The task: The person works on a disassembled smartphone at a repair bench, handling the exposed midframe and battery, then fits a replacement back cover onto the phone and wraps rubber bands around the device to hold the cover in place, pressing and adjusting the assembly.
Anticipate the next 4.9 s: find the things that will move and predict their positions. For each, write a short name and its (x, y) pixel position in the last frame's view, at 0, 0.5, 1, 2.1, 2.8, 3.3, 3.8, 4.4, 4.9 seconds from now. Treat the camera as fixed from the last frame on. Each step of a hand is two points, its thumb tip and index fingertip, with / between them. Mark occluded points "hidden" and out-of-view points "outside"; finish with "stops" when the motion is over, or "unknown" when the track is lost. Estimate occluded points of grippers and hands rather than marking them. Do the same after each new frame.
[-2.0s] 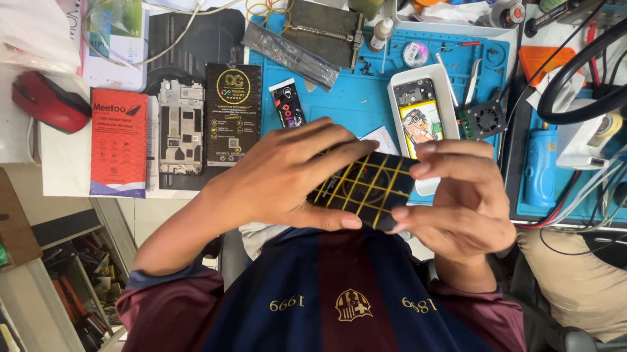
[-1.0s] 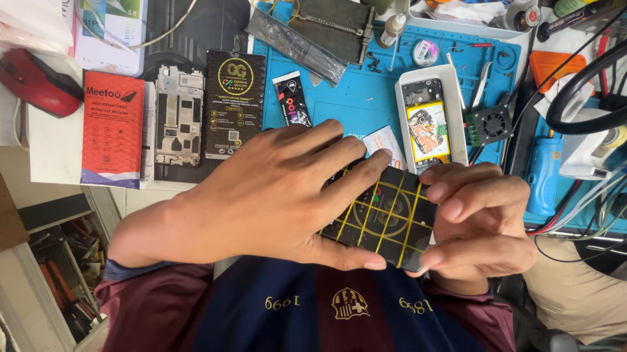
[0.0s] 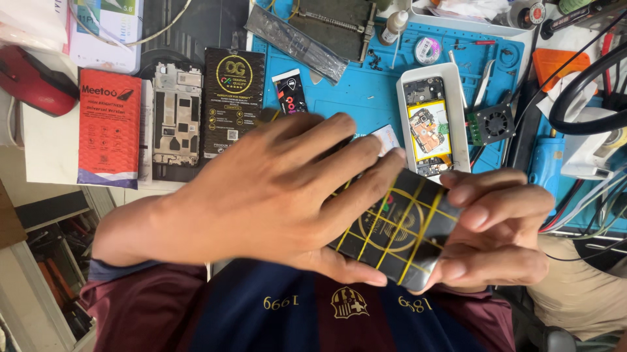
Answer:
phone assembly wrapped in yellow rubber bands: (362, 205) (390, 184) (388, 181) (400, 195) (398, 214) (386, 209) (389, 212) (425, 128) (356, 144)
left hand: (378, 285)/(387, 152) (384, 256)/(431, 129) (421, 242)/(374, 125) (422, 216)/(413, 186) (397, 230)/(389, 199) (372, 214)/(370, 186) (368, 217)/(367, 188) (377, 289)/(375, 286) (356, 316)/(358, 315)
right hand: (418, 273)/(457, 259) (409, 258)/(498, 244) (440, 270)/(456, 239) (500, 223)/(495, 197) (489, 255)/(486, 222) (464, 268)/(470, 230) (450, 270)/(463, 237) (484, 110)/(492, 101) (379, 101)/(377, 100)

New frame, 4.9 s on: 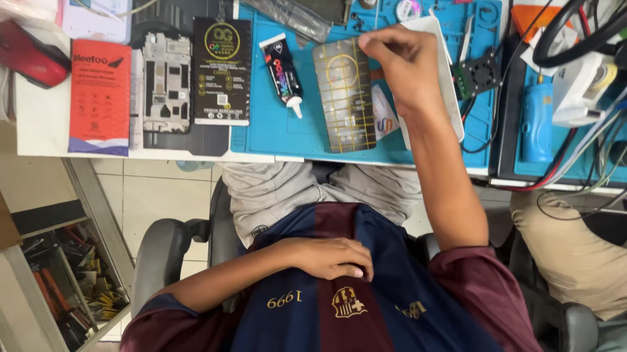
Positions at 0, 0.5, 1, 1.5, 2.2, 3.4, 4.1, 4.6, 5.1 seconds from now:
phone assembly wrapped in yellow rubber bands: (345, 95) (330, 111) (330, 104) (334, 100) (334, 100) (347, 67) (315, 80) (320, 81) (323, 95)
white card with blue and orange logo: (383, 112) (383, 112) (383, 112) (383, 112) (383, 112) (383, 112) (383, 112) (396, 124) hidden
left hand: (358, 276)/(361, 277) (330, 233)/(335, 222) (326, 163)/(322, 151) (334, 303)/(352, 297) (391, 321)/(420, 278) (359, 66)/outside (303, 110)/(285, 37) (305, 108)/(287, 36) (309, 123)/(291, 56)
right hand: (363, 40)/(361, 41) (331, 53)/(331, 57) (341, 55)/(348, 57) (364, 219)/(334, 184) (438, 90)/(443, 69) (412, 105)/(430, 91) (377, 122)/(369, 78) (396, 108)/(404, 97) outside

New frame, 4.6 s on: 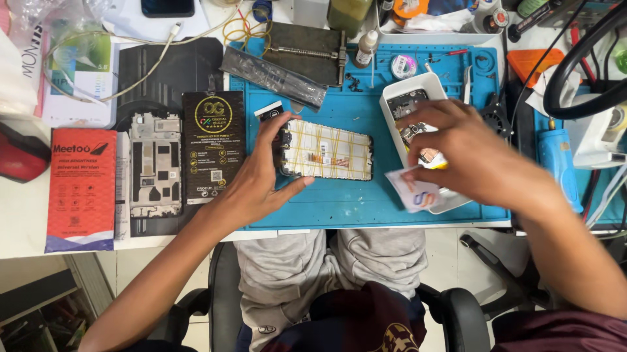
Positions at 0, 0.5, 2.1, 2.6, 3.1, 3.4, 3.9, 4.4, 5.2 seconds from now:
phone assembly wrapped in yellow rubber bands: (325, 151) (329, 163) (343, 171) (343, 171) (343, 171) (343, 171) (345, 172) (343, 174) (340, 171)
left hand: (311, 182)/(286, 111) (317, 197)/(291, 130) (377, 123)/(401, 54) (310, 198)/(303, 129) (308, 200)/(296, 135) (310, 200)/(304, 137) (309, 198)/(305, 136) (311, 201)/(301, 134) (303, 193)/(298, 135)
right hand: (414, 176)/(422, 164) (422, 20)/(423, 17) (494, 27)/(480, 26) unknown

